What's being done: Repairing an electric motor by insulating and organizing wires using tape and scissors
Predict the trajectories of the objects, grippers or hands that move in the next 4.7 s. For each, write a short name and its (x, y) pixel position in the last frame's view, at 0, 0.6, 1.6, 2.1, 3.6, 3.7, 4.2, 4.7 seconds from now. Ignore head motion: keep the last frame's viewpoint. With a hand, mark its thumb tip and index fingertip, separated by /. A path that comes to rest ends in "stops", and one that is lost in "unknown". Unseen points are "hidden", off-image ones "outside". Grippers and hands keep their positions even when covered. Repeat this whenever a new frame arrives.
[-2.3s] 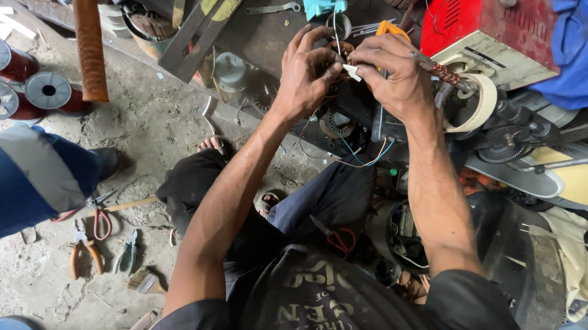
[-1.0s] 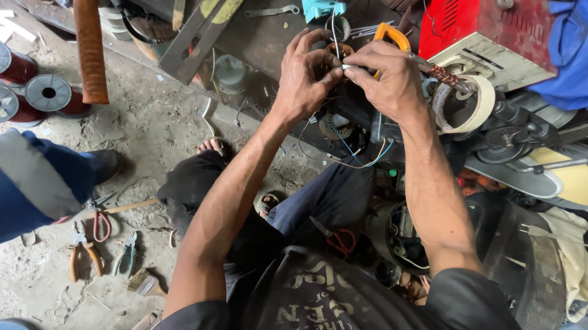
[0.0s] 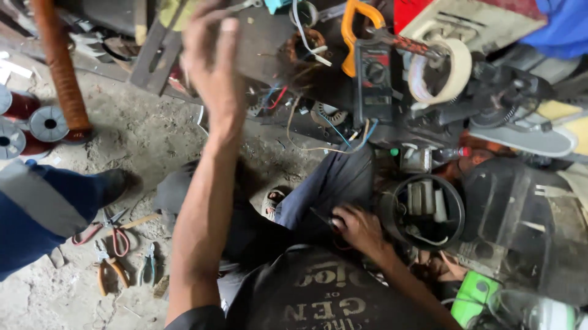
red-handled scissors: (333, 225) (336, 227) (431, 154) (336, 226) stops
roll of masking tape: (440, 71) (427, 74) (427, 83) (429, 70) stops
copper-wound motor stator with lead wires: (305, 48) (305, 48) (305, 48) (305, 48) hidden (283, 63) (293, 54) (294, 53)
small piece of masking tape: hidden hidden (388, 134) (321, 136) hidden hidden (287, 69) (286, 58)
left hand: (235, 26)/(233, 15) (416, 124)/(407, 116) (378, 148)/(375, 156) (314, 141)/(318, 151) (258, 93)/(253, 82) (257, 94)/(255, 81) (290, 86)/(281, 77) (286, 76)/(282, 70)
right hand: (336, 222)/(335, 210) (333, 238)/(345, 234) (421, 172)/(444, 166) (348, 225)/(343, 221) (281, 79)/(286, 80) (283, 77)/(287, 75) (291, 68)/(293, 64) (288, 61)/(292, 57)

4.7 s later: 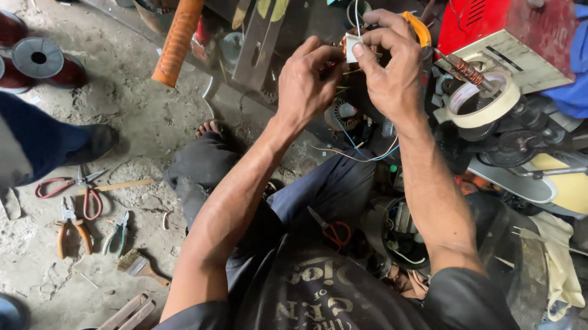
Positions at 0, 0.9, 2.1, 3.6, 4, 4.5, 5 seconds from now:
small piece of masking tape: (353, 48) (359, 61) (360, 57) (359, 67) (354, 69) (357, 65) (354, 61)
left hand: (344, 66)/(342, 59) (346, 67)/(347, 62) (353, 64)/(348, 58) (357, 56)/(348, 55) (349, 59)/(347, 55) stops
right hand: (355, 51)/(359, 48) (364, 61)/(364, 57) (364, 69)/(363, 54) (362, 65)/(358, 58) (362, 56)/(362, 61) (365, 57)/(363, 48) (362, 55)/(354, 51)

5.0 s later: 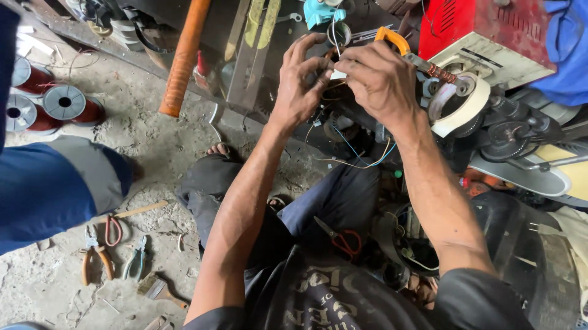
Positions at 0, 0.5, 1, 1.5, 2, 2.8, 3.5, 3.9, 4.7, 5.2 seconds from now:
small piece of masking tape: (338, 73) (338, 69) (342, 61) (345, 69) (346, 72) (343, 69) (342, 69) (342, 70) (359, 77) (359, 77)
left hand: (333, 75)/(333, 74) (336, 77)/(331, 78) (337, 76)/(336, 71) (339, 75)/(334, 74) (337, 74)/(335, 72) (337, 76)/(333, 72) (334, 76)/(335, 69) (336, 76)/(336, 71) (353, 96)/(321, 39) (358, 98)/(333, 43)
right hand: (344, 67)/(336, 64) (341, 72)/(347, 70) (344, 71)/(342, 63) (341, 70)/(348, 67) (357, 60)/(343, 56) (343, 71)/(340, 63) (341, 70)/(340, 60) (342, 69)/(344, 69) (344, 209)/(341, 202) (350, 252)/(352, 231)

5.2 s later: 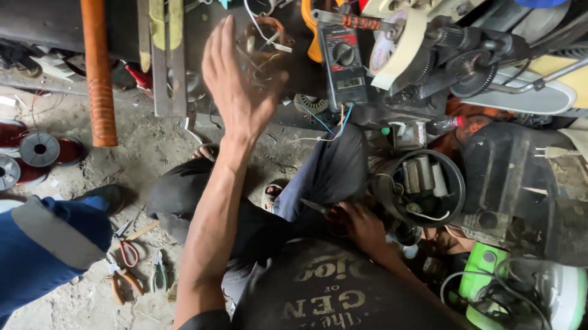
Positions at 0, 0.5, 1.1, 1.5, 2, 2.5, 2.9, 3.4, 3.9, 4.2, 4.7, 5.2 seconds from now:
red-handled scissors: (334, 215) (335, 217) (420, 147) (422, 149) (331, 219) stops
roll of masking tape: (398, 46) (392, 46) (389, 54) stops
small piece of masking tape: hidden hidden (360, 107) (349, 139) (281, 132) (295, 94) (255, 97) (252, 90) (249, 82) (254, 98) (271, 65) (262, 90)
left hand: (287, 72)/(227, 25) (377, 88)/(378, 89) (353, 122)/(354, 127) (339, 153)/(340, 155) (272, 141)/(279, 145) (245, 138)/(263, 142) (235, 104)/(229, 100) (237, 107)/(237, 106) (243, 109)/(247, 103) (245, 113)/(248, 105) (246, 111)/(250, 103) (250, 107)/(252, 97)
right hand: (346, 224)/(343, 203) (342, 230)/(347, 222) (447, 172)/(422, 160) (414, 169)/(422, 158) (307, 164)/(300, 159) (306, 86)/(298, 86) (266, 98)/(234, 76) (260, 81)/(250, 73) (258, 82)/(247, 76) (257, 102)/(253, 95) (270, 76)/(262, 82) (263, 96)/(260, 101)

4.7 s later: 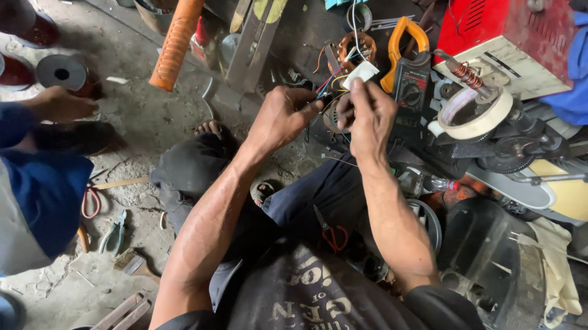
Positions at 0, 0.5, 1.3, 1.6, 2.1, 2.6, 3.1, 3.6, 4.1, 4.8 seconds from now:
small piece of masking tape: (361, 75) (337, 93) (348, 95) (340, 93) (340, 93) (319, 113) (321, 114) (324, 115) (341, 116) (359, 100)
left hand: (318, 107)/(320, 100) (324, 105)/(327, 96) (322, 100)/(323, 95) (317, 105)/(326, 103) (325, 107)/(328, 94) (315, 101)/(320, 93) (314, 96)/(316, 80) (326, 113)/(330, 107) (330, 108)/(335, 105) (353, 105)/(346, 96)
right hand: (356, 84)/(342, 86) (335, 99)/(330, 103) (346, 99)/(340, 108) (335, 100)/(332, 106) (337, 96)/(332, 105) (309, 120)/(308, 123) (315, 120)/(315, 127) (317, 121)/(316, 119) (343, 120)/(344, 109) (353, 108)/(353, 103)

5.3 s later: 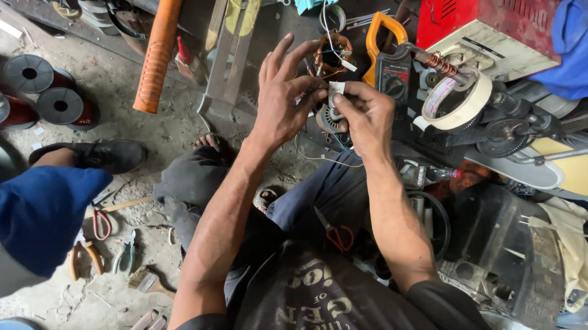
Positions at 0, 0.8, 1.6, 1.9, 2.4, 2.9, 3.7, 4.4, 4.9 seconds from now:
left hand: (329, 97)/(326, 90) (322, 99)/(317, 98) (326, 86)/(319, 91) (325, 88)/(315, 96) (319, 93)/(322, 92) stops
right hand: (335, 99)/(336, 90) (332, 106)/(329, 94) (332, 99)/(330, 89) (337, 99)/(330, 88) (327, 95)/(328, 87) (329, 96)/(340, 102) (331, 94)/(339, 99) (331, 93)/(336, 93) (339, 89)/(340, 87)

